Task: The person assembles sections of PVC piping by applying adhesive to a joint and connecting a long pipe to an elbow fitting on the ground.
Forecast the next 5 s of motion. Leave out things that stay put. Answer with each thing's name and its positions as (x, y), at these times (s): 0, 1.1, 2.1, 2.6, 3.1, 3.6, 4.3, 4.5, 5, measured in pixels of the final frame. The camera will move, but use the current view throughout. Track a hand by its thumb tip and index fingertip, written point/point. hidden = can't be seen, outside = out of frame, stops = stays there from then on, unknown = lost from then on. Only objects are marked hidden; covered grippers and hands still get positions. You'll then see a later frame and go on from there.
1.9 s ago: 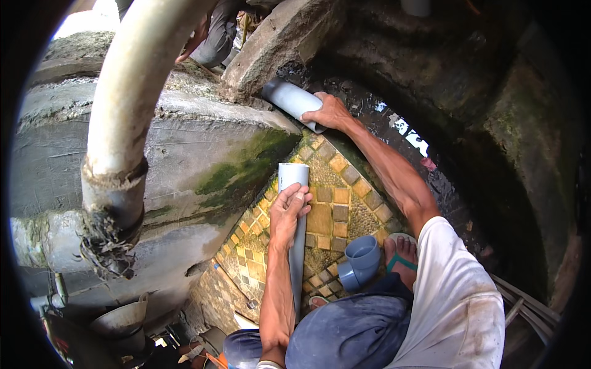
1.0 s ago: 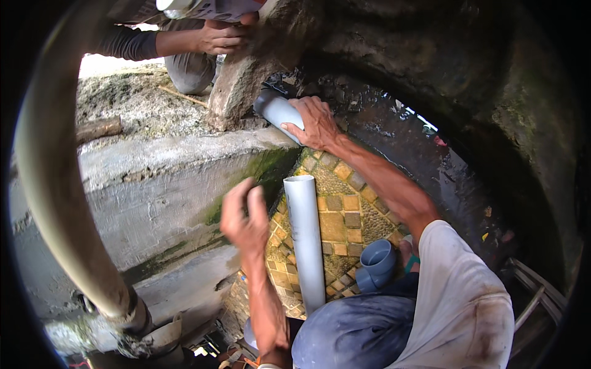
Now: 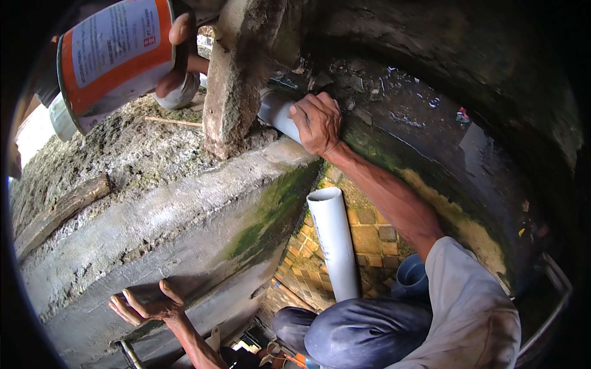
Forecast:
blue-grey PVC elbow fitting: (411, 279) (411, 279) (400, 264) (375, 239) (392, 232) (373, 266) (352, 274) (341, 272) (393, 254)
left hand: (157, 281)/(122, 291) (161, 268)/(127, 275) (370, 276)/(354, 242) (360, 246)/(366, 234) (363, 279)/(364, 234) (336, 275)/(389, 250) (355, 276)/(366, 243) (344, 274)/(358, 238) (379, 256)/(412, 224)
right hand: (292, 112)/(296, 114) (327, 172)/(333, 148) (398, 264)/(402, 188) (373, 252)/(378, 201) (403, 213)/(389, 197) (396, 238)/(368, 222) (442, 205)/(441, 182) (468, 172)/(461, 135) (420, 245)/(402, 210)

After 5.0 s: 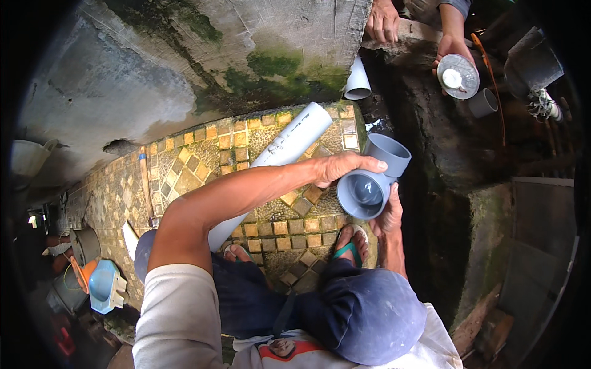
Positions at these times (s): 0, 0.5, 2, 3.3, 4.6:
long grey PVC pipe with tee fitting: (227, 226) (227, 226) (227, 226) (228, 239) (220, 151)
blue-grey PVC elbow fitting: (373, 177) (389, 168) (265, 152) (314, 233) (315, 240)
left hand: (384, 164)/(386, 173) (286, 182)/(271, 136) (256, 139)/(262, 130) (177, 268)/(183, 285) (152, 164)/(155, 176)
right hand: (397, 182)/(375, 166) (409, 166)/(387, 156) (432, 152)/(442, 140) (328, 237)/(331, 206) (375, 115)/(380, 112)

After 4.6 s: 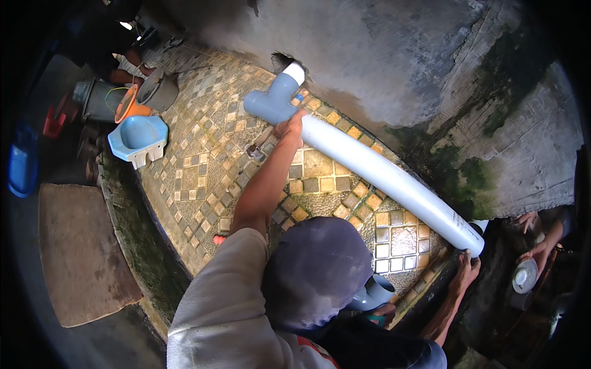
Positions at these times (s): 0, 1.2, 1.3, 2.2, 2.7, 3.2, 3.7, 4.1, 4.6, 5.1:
long grey PVC pipe with tee fitting: (371, 170) (401, 165) (403, 167) (399, 165) (383, 154) (374, 143) (363, 133) (366, 133) (368, 135) (366, 140)
left hand: (303, 112)/(291, 120) (347, 115)/(339, 121) (359, 125)/(351, 131) (369, 129)/(364, 129) (372, 138)/(363, 140) (323, 102)/(319, 112) (330, 93)/(325, 102) (327, 93)/(325, 96) (327, 92)/(322, 98) (319, 93)/(318, 98)
right hand: (470, 250)/(472, 249) (456, 234)/(460, 237) (456, 235)/(460, 236) (451, 234)/(456, 234) (460, 240)/(467, 240) (468, 235)/(470, 230) (469, 235)/(473, 233) (465, 237)/(471, 234) (468, 238)/(472, 233) (460, 241)/(466, 234)

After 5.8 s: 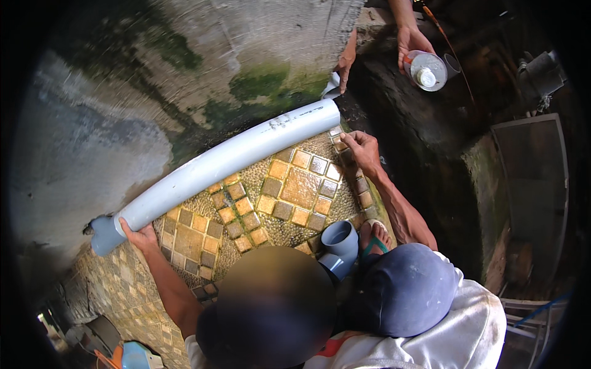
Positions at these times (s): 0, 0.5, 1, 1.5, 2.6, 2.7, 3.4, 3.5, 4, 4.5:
long grey PVC pipe with tee fitting: (214, 165) (220, 163) (220, 164) (215, 171) (186, 183) (185, 183) (189, 177) (190, 176) (184, 178) (209, 169)
right hand: (343, 135)/(344, 139) (332, 120)/(327, 115) (332, 125)/(336, 111) (339, 164)/(328, 137) (340, 141)/(336, 103) (341, 141)/(335, 104) (334, 138)/(340, 105) (338, 125)/(346, 102) (328, 122)/(328, 110) (322, 129)/(325, 114)

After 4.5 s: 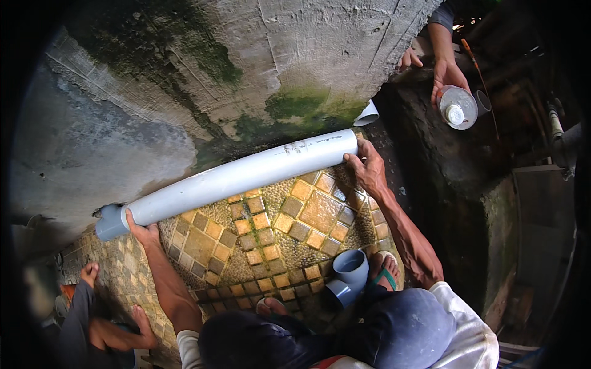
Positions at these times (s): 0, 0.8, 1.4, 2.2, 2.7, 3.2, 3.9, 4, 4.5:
long grey PVC pipe with tee fitting: (227, 179) (179, 208) (207, 216) (240, 189) (191, 227) (188, 256) (266, 233) (268, 233) (221, 264)
left hand: (126, 211)/(132, 204) (135, 207)/(138, 200) (138, 224)/(143, 216) (137, 228)/(144, 217) (146, 222)/(150, 213) (147, 239)/(152, 232) (145, 262)/(151, 251) (148, 262)/(155, 252) (157, 254)/(169, 257)
right hand: (346, 156)/(351, 141) (362, 145)/(364, 132) (380, 178)/(383, 164) (354, 153)/(359, 140) (382, 162)/(382, 149) (384, 169)/(383, 155) (367, 186)/(369, 170) (367, 184)/(370, 168) (376, 181)/(375, 168)

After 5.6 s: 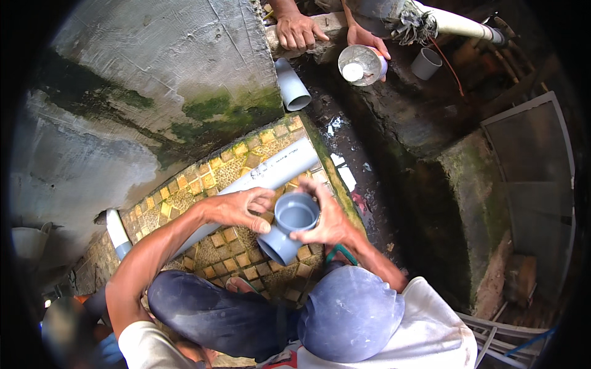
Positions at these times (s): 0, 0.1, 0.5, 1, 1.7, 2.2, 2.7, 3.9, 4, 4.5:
blue-grey PVC elbow fitting: (290, 227) (283, 211) (274, 168) (282, 136) (304, 129) (299, 133) (301, 127) stops
white glue cap with applicator brush: (353, 71) (353, 71) (353, 71) (348, 56) (375, 111) (338, 123) (334, 143) (388, 84) (380, 110) (342, 118)
left hand: (264, 229)/(272, 196) (266, 212)/(290, 190) (286, 180)/(290, 142) (292, 154)/(278, 117) (316, 149)/(300, 105) (307, 153)/(297, 102) (305, 150)/(299, 97) (297, 140)/(292, 90) (300, 139)/(295, 89) (304, 144)/(294, 94)
right hand: (292, 238)/(301, 180) (293, 221)/(302, 155) (340, 92)/(346, 64) (352, 64)/(344, 52) (383, 121)/(385, 101) (356, 137)/(348, 117) (345, 146)/(341, 123) (392, 96)/(393, 74) (386, 123)/(392, 97) (346, 134)/(352, 115)

